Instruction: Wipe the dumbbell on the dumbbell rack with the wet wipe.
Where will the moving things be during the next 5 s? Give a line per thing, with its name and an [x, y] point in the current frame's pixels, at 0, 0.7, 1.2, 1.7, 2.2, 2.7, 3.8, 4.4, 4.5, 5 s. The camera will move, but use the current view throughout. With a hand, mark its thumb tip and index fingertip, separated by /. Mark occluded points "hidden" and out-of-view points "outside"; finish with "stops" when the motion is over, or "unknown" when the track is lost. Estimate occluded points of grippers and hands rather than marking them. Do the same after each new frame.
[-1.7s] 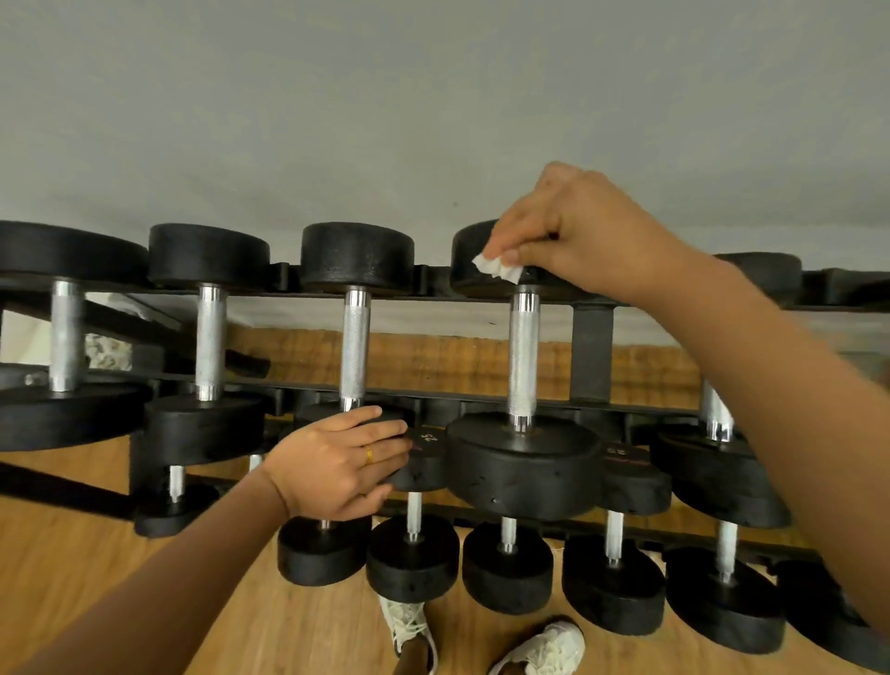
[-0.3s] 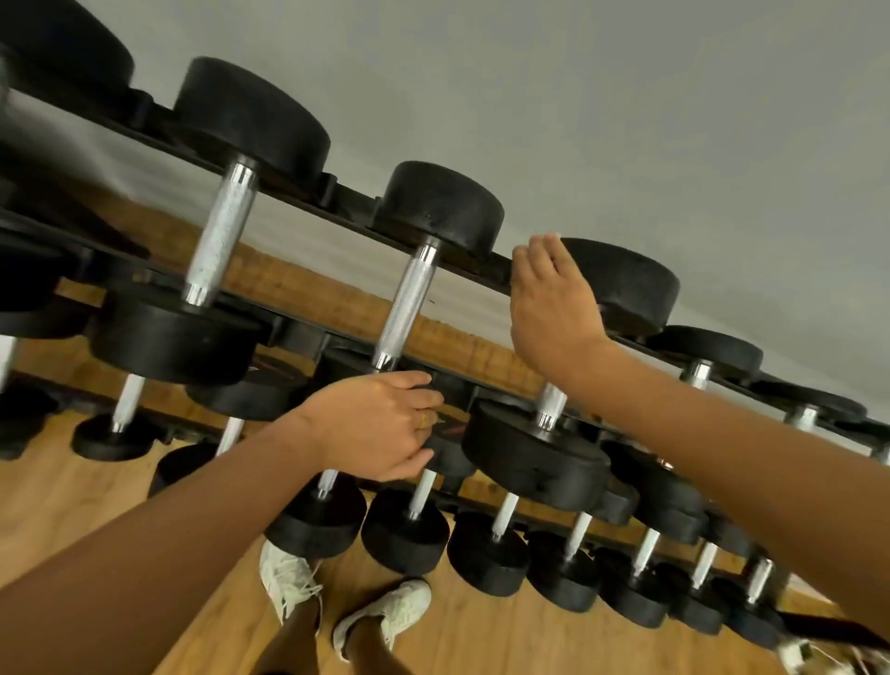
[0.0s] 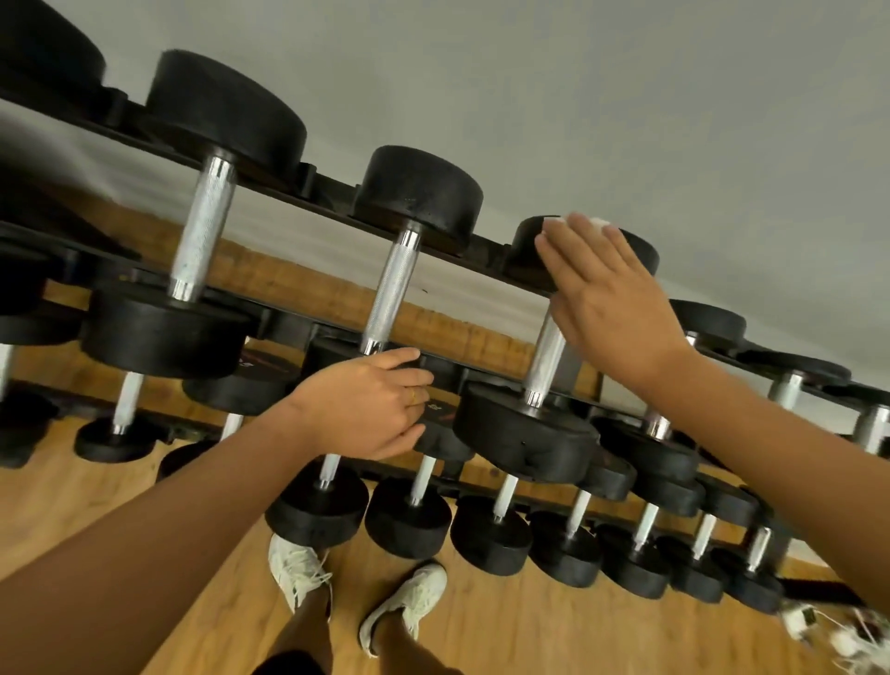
white wet wipe: [595, 223] [603, 347] [590, 331] [570, 328] [574, 322] [577, 327] [565, 356] [560, 400] [562, 383] [557, 396]
left hand: [423, 423]/[408, 403] [429, 408]/[421, 375] [430, 417]/[419, 404] [432, 417]/[421, 403] [434, 417]/[421, 401] stops
right hand: [564, 286]/[553, 231] [611, 345]/[616, 332] [598, 323]/[586, 313] [569, 321]/[577, 304] [573, 310]/[582, 300] [577, 314]/[587, 302] [561, 347]/[566, 340] [551, 391]/[556, 384] [555, 374]/[560, 367] [547, 403]/[548, 386]

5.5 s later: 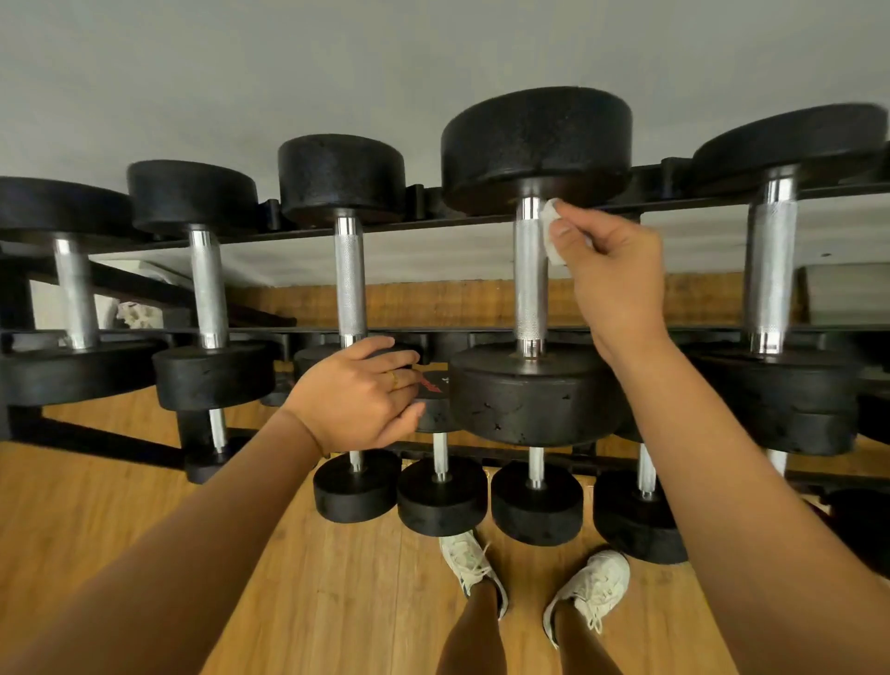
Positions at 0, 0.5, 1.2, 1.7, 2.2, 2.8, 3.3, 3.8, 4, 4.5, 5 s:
white wet wipe: [555, 232] [555, 253] [554, 309] [557, 333] [562, 311] [543, 226] [544, 259] [543, 315] [542, 278] [544, 342] [542, 225]
right hand: [557, 226]/[556, 203] [550, 233]/[546, 229] [549, 289]/[546, 284] [547, 318]/[550, 313] [559, 303]/[556, 280] [542, 207]/[549, 197] [542, 245]/[545, 227] [542, 291]/[545, 277] [541, 267]/[545, 252] [543, 336]/[543, 321] [539, 209]/[541, 195]

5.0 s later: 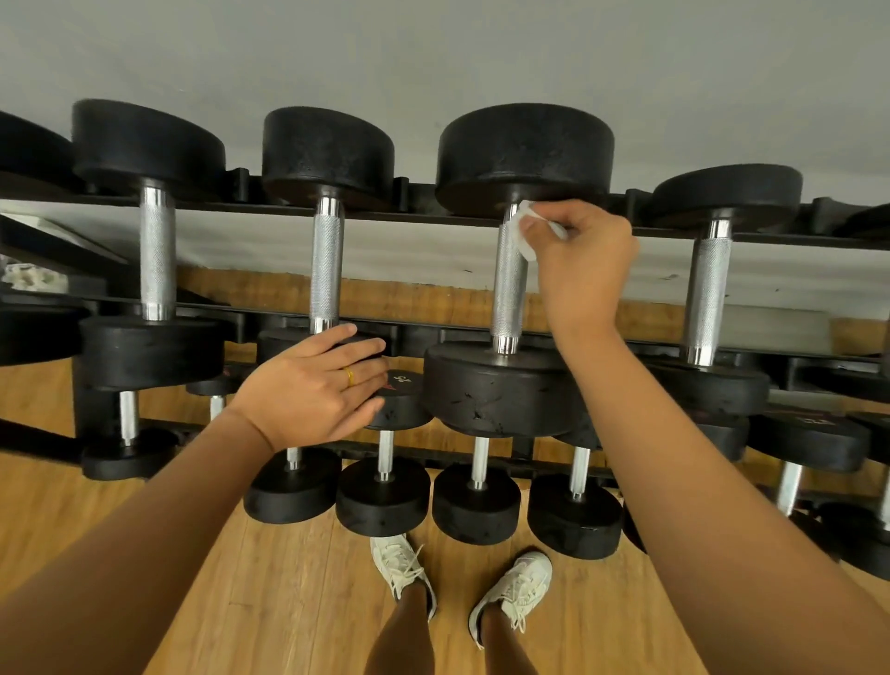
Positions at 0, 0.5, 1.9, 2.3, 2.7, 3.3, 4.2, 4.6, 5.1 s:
white wet wipe: [528, 230] [527, 231] [527, 225] [527, 239] [530, 238] [510, 333] [498, 269] [486, 268] [488, 334]
left hand: [383, 392]/[382, 370] [381, 389]/[382, 370] [382, 392]/[382, 369] [382, 392]/[383, 368] [382, 390]/[382, 367] [382, 389]/[381, 367] [381, 389]/[379, 367] [378, 390]/[375, 367] [377, 384]/[380, 350]
right hand: [528, 215]/[530, 202] [527, 218]/[531, 200] [523, 224]/[526, 198] [525, 238]/[524, 220] [528, 239]/[523, 223] [504, 336]/[490, 317] [492, 263]/[489, 244] [481, 260]/[482, 248] [485, 330]/[476, 316]

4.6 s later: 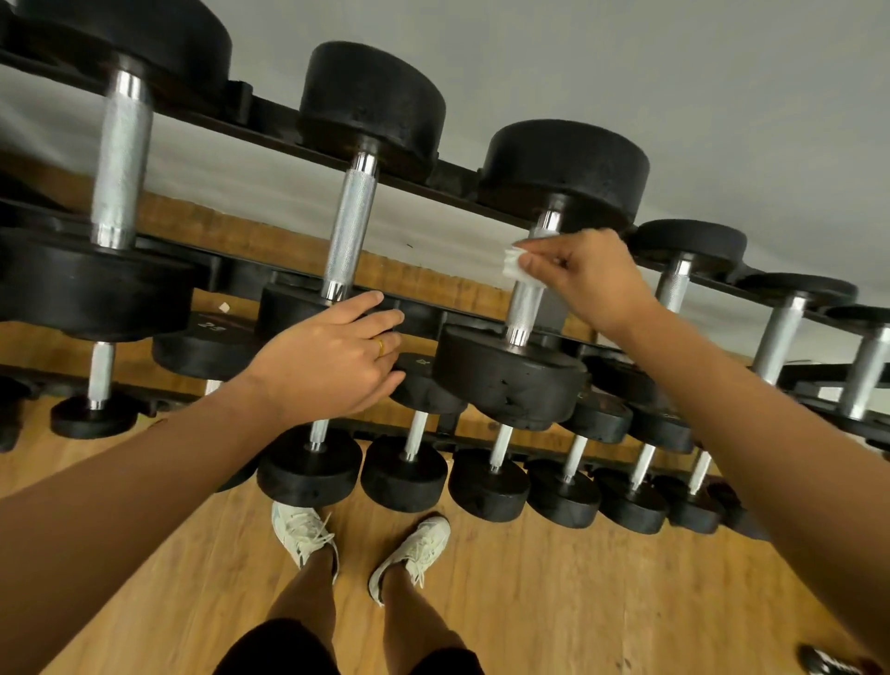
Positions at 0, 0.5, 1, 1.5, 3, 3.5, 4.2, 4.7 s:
white wet wipe: [520, 266] [509, 327] [515, 308] [528, 229] [624, 325] [588, 385] [584, 388] [591, 382]
left hand: [401, 367]/[383, 341] [400, 361]/[392, 325] [380, 333]/[385, 301] [378, 331]/[386, 305] [387, 362]/[397, 315] [387, 373]/[391, 340] stops
right hand: [522, 258]/[516, 245] [511, 323]/[497, 308] [515, 305]/[503, 292] [535, 228]/[531, 204] [633, 328]/[623, 324] [595, 385]/[599, 366] [591, 390]/[594, 374] [599, 380]/[602, 363]

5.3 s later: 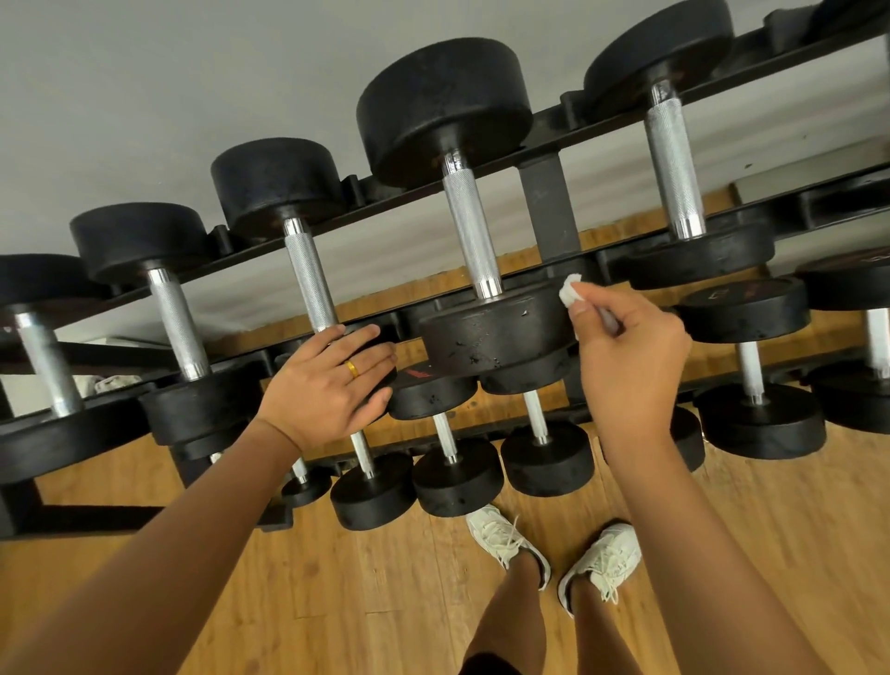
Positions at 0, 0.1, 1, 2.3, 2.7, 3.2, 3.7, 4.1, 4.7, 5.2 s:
white wet wipe: [577, 296] [577, 282] [535, 306] [579, 282] [550, 328] [546, 304] [479, 323] [469, 331] [483, 344] [452, 330]
right hand: [577, 299]/[578, 276] [581, 285]/[585, 262] [542, 323]/[542, 299] [584, 283]/[590, 260] [554, 338]/[551, 315] [542, 310]/[554, 286] [494, 341]/[487, 319] [459, 401]/[458, 337] [456, 425]/[472, 351] [479, 402]/[451, 325]

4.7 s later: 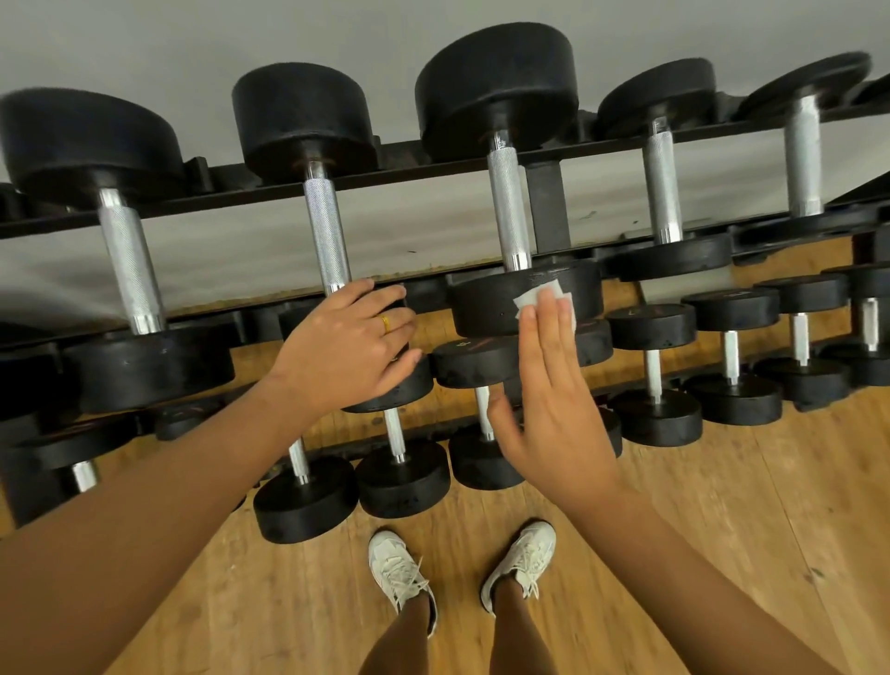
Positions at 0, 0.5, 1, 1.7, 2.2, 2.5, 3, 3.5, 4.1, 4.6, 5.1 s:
white wet wipe: [542, 301] [507, 288] [487, 280] [452, 302] [435, 289] [448, 294] [472, 301] [515, 300] [737, 231] [789, 164] [758, 113]
left hand: [417, 344]/[400, 318] [415, 343]/[399, 318] [414, 340]/[398, 315] [375, 327]/[378, 292] [373, 327]/[378, 293] [372, 327]/[377, 293] [372, 328]/[377, 293] [379, 333]/[380, 300] [597, 294]/[581, 236] [608, 280]/[584, 238] [616, 290]/[602, 271]
right hand: [500, 384]/[535, 306] [521, 361]/[513, 281] [506, 361]/[487, 288] [481, 365]/[448, 299] [462, 359]/[418, 305] [458, 368]/[420, 313] [474, 348]/[470, 284] [556, 335]/[521, 281] [765, 239]/[749, 205] [810, 165]/[795, 145] [766, 119]/[762, 110]

